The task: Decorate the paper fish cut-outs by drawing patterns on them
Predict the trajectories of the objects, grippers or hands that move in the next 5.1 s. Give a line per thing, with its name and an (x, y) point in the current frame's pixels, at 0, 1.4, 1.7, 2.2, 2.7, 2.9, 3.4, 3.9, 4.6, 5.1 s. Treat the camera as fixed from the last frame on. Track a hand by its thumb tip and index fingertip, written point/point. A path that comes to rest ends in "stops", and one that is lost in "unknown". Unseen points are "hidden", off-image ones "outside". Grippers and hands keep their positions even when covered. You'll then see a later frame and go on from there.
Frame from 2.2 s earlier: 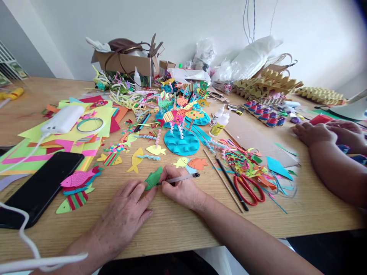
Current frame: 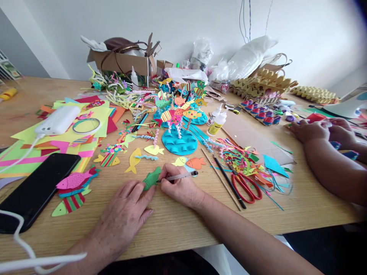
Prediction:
clear pen with black ends: (177, 176) (178, 175) (183, 169) (180, 174) (173, 180) (173, 179) (173, 180) (173, 180) (173, 179) (176, 178)
right hand: (163, 182)/(162, 183) (164, 181)/(163, 180) (167, 174)/(165, 174) (164, 174)/(161, 174) (159, 185)/(155, 186) (158, 184)/(155, 185) (158, 185)/(155, 186) (158, 185)/(155, 185) (158, 183)/(156, 184) (161, 182)/(158, 183)

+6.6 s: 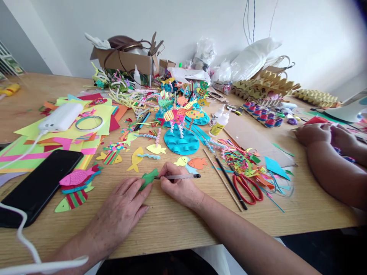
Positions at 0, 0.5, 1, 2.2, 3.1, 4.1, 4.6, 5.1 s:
clear pen with black ends: (178, 176) (176, 177) (176, 177) (177, 176) (177, 175) (179, 175) (169, 170) (167, 175)
left hand: (145, 200)/(154, 185) (144, 199)/(152, 185) (145, 200)/(153, 185) (144, 200)/(152, 185) (145, 201)/(152, 186) (136, 211)/(144, 192) (141, 206)/(146, 192) (140, 203)/(147, 192)
right hand: (164, 179)/(162, 180) (163, 181)/(160, 181) (162, 179)/(159, 180) (163, 178)/(161, 179) (164, 178)/(161, 178) (163, 182)/(161, 180) (156, 178)/(153, 179) (155, 180)/(153, 182)

